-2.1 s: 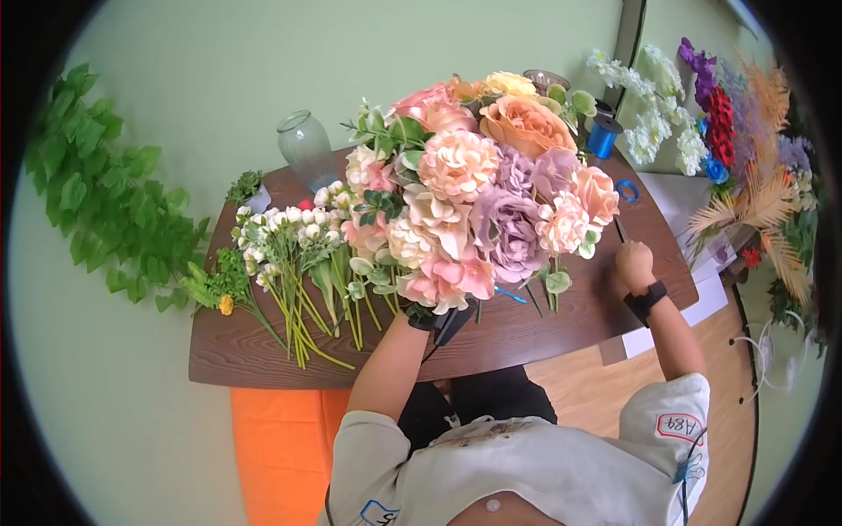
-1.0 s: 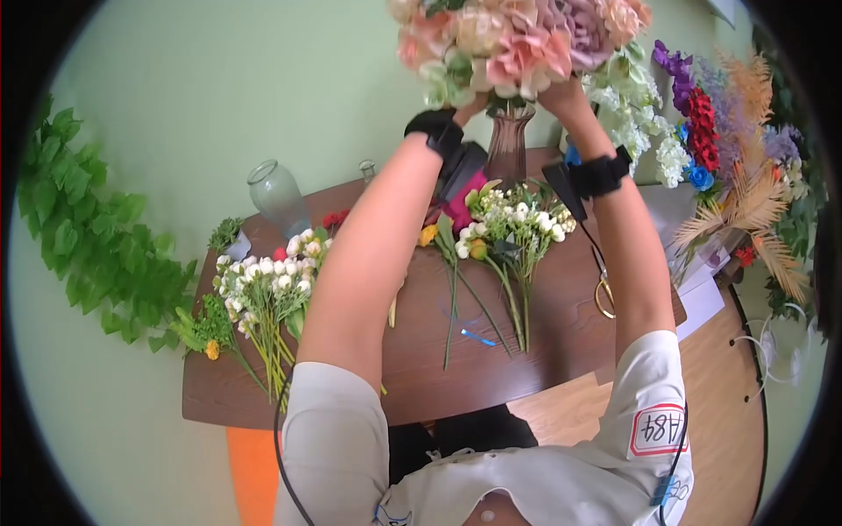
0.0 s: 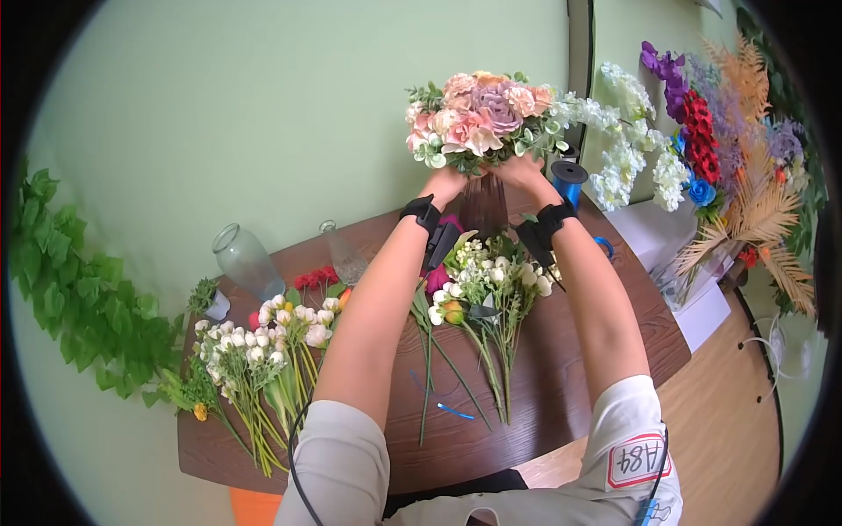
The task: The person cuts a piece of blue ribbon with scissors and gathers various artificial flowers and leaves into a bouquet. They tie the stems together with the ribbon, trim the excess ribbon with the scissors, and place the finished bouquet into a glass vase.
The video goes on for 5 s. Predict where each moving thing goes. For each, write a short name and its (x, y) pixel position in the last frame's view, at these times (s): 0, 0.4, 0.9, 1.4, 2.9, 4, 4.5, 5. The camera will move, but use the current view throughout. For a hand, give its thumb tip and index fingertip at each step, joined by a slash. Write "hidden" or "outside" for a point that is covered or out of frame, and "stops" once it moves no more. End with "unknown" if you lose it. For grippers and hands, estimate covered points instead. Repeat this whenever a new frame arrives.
pink and purple rose bouquet: (484, 121) (488, 124) (485, 125) (477, 159) stops
small blue ribbon scrap: (455, 412) (455, 412) (455, 412) (455, 412) (426, 414) hidden (628, 294) (610, 342)
left hand: (476, 170)/(470, 156) (447, 166)/(442, 148) (439, 184)/(430, 156) (311, 320)/(320, 298) (370, 441)/(369, 428) (365, 442)/(364, 430) (315, 432)/(314, 419) (307, 429)/(309, 425)
right hand: (476, 164)/(498, 157) (520, 176)/(528, 168) (549, 160)/(552, 142) (483, 311)/(478, 303) (444, 473)/(442, 422) (617, 312)/(609, 296) (632, 311)/(629, 306) (582, 304)/(575, 292)

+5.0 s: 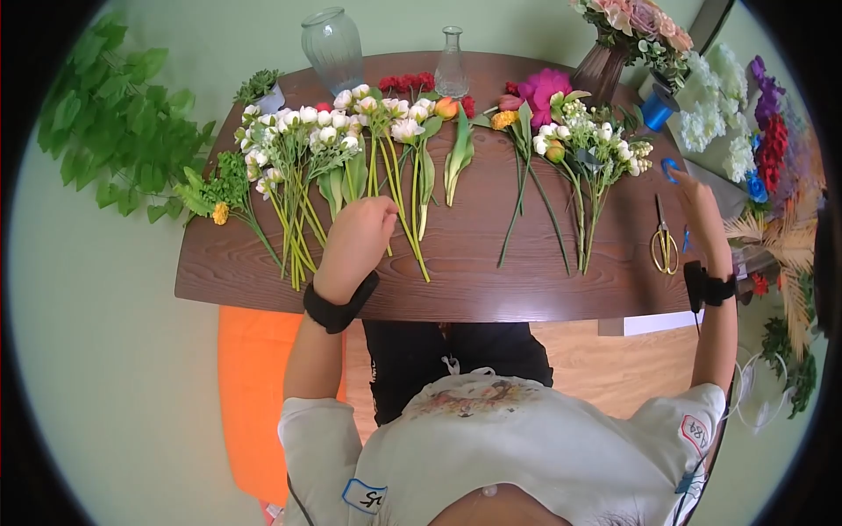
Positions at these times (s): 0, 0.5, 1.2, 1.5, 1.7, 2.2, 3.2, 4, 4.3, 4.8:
pink tulip with broad green leaves: (460, 149) (460, 149) (474, 159) (481, 187) (481, 190) (479, 182) (452, 193) stops
bunch of red and yellow flower stems: (526, 163) (526, 163) (526, 163) (526, 163) (525, 166) (529, 161) (517, 147) (506, 159) (508, 160) (518, 158)
left hand: (393, 215)/(393, 213) (402, 229)/(398, 232) (413, 228)/(406, 227) (428, 233)/(423, 228) (464, 231)/(468, 220) (489, 232)/(490, 231) (473, 255)/(470, 249) (406, 213)/(396, 210) (414, 210)/(401, 209) (428, 212)/(411, 217)
right hand: (679, 188)/(674, 177) (472, 185)/(452, 177) (498, 199)/(489, 188) (508, 239)/(497, 234) (527, 176)/(529, 173) (528, 168)/(541, 177) (515, 152)/(525, 154) (503, 165)/(515, 169) (511, 168)/(522, 173) (521, 162)/(528, 170)

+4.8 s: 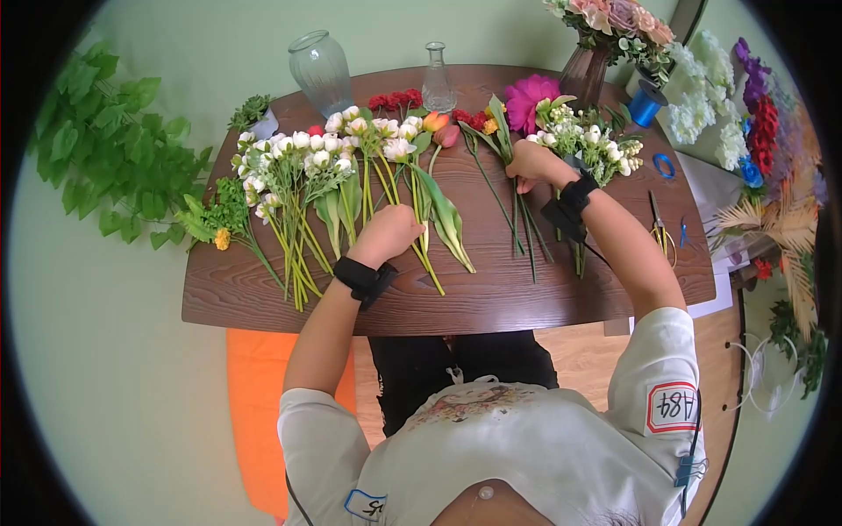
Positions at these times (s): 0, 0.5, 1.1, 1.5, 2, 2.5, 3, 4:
white rose sprig with baby's breath: (300, 168) (300, 168) (300, 168) (300, 169) (231, 161) (430, 23) (540, 46) (509, 44)
cream white rose sprig: (262, 179) (262, 179) (262, 179) (262, 179) (262, 179) (262, 179) (275, 174) (209, 104)
left hand: (422, 229)/(407, 234) (375, 218)/(367, 225) (366, 229)/(350, 235) (301, 236)/(289, 240) (276, 233)/(271, 238) (444, 147)/(447, 142) (314, 214)/(303, 212) (289, 197)/(286, 202)
right hand: (511, 172)/(519, 179) (541, 130)/(554, 140) (572, 130)/(582, 147) (576, 129)/(582, 147) (574, 125)/(578, 143) (508, 131)/(495, 97) (491, 110)/(473, 99) (478, 125)/(490, 120)

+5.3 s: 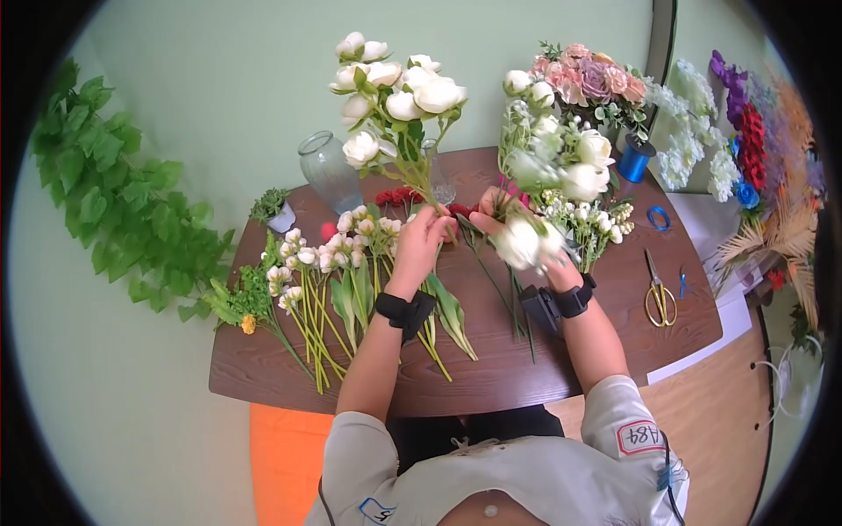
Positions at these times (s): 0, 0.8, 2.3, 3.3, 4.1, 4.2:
white rose sprig with baby's breath: (546, 178) (520, 206) (536, 248) hidden (572, 160) (693, 164)
cream white rose sprig: (399, 112) (428, 168) (468, 201) (458, 164) (569, 122) (699, 151)
left hand: (444, 219)/(445, 215) (476, 257)/(483, 244) (471, 259)/(472, 233) (447, 269)/(450, 245) (498, 258)/(498, 246) (530, 279)/(526, 279)
right hand: (479, 225)/(484, 218) (486, 235)/(475, 218) (488, 248)/(483, 228) unknown

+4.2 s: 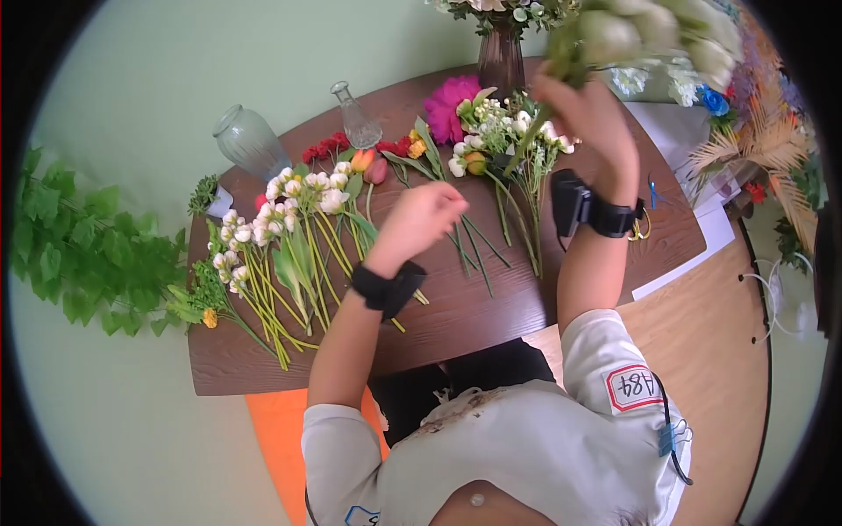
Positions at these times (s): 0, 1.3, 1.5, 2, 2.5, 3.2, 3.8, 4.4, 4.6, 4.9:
white rose sprig with baby's breath: (638, 46) (652, 42) (547, 16) (548, 55) (507, 148) (503, 126) (577, 73) (469, 120) (491, 123) (510, 126)
cream white rose sprig: (638, 20) (644, 11) outside outside (456, 84) (463, 68) (558, 24) (418, 58) (446, 66) (472, 74)
white rose sprig with baby's breath: (510, 138) (354, 58) (340, 46) (286, 69) (311, 162) (344, 153) (255, 88) (293, 131) (313, 133) (362, 139)
left hand: (463, 206)/(460, 206) (410, 164)/(402, 181) (406, 157)/(401, 167) (382, 149)/(384, 135) (384, 186)/(382, 178) (366, 202)/(360, 185) (329, 148)/(325, 134) (378, 164)/(378, 146) (391, 174)/(391, 154) (410, 183)/(399, 161)
right hand: (541, 83)/(542, 98) (566, 86)/(563, 97) (478, 105)/(480, 109) (453, 129)/(459, 134) (463, 137)/(466, 129) (459, 145)/(460, 130) (437, 85)/(445, 90) (405, 171)/(395, 144) unknown

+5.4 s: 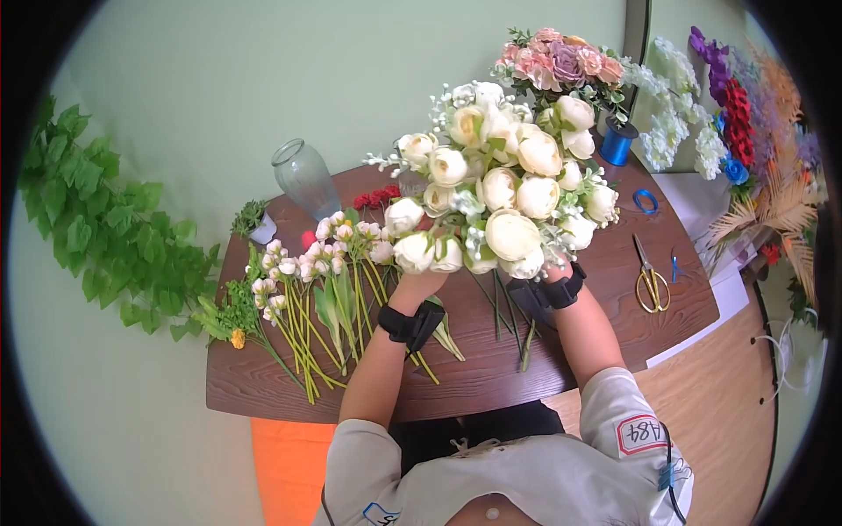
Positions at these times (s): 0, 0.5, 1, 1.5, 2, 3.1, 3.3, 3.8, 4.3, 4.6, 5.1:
white rose sprig with baby's breath: (553, 210) (562, 208) (535, 231) (509, 231) (493, 201) (478, 92) (426, 117) (427, 118) (397, 180) (412, 156) (420, 150)
cream white rose sprig: (524, 164) (527, 171) (479, 197) (453, 189) (435, 151) (298, 142) (330, 141) (314, 134) (316, 129) (318, 137) (334, 134)
white rose sprig with baby's breath: (434, 187) (422, 202) (379, 232) (377, 223) (357, 214) (287, 241) (306, 243) (299, 237) (291, 233) (287, 237) (314, 237)
left hand: (455, 252)/(453, 231) (467, 266)/(465, 221) (397, 268)/(398, 247) (417, 266)/(410, 238) (399, 263)/(384, 229) (386, 201)/(381, 171) (400, 208)/(402, 181) (396, 203)/(400, 184) (393, 218)/(404, 199) (396, 222)/(404, 212) (408, 222)/(411, 208)
right hand: (482, 235)/(476, 212) (487, 242)/(480, 220) (466, 258)/(457, 237) (454, 251)/(442, 232) (438, 258)/(424, 239) (438, 207)/(426, 215) (424, 229)/(422, 236) (424, 227)/(421, 234) (425, 246)/(439, 250) (427, 246)/(441, 255) (424, 244)/(422, 244)

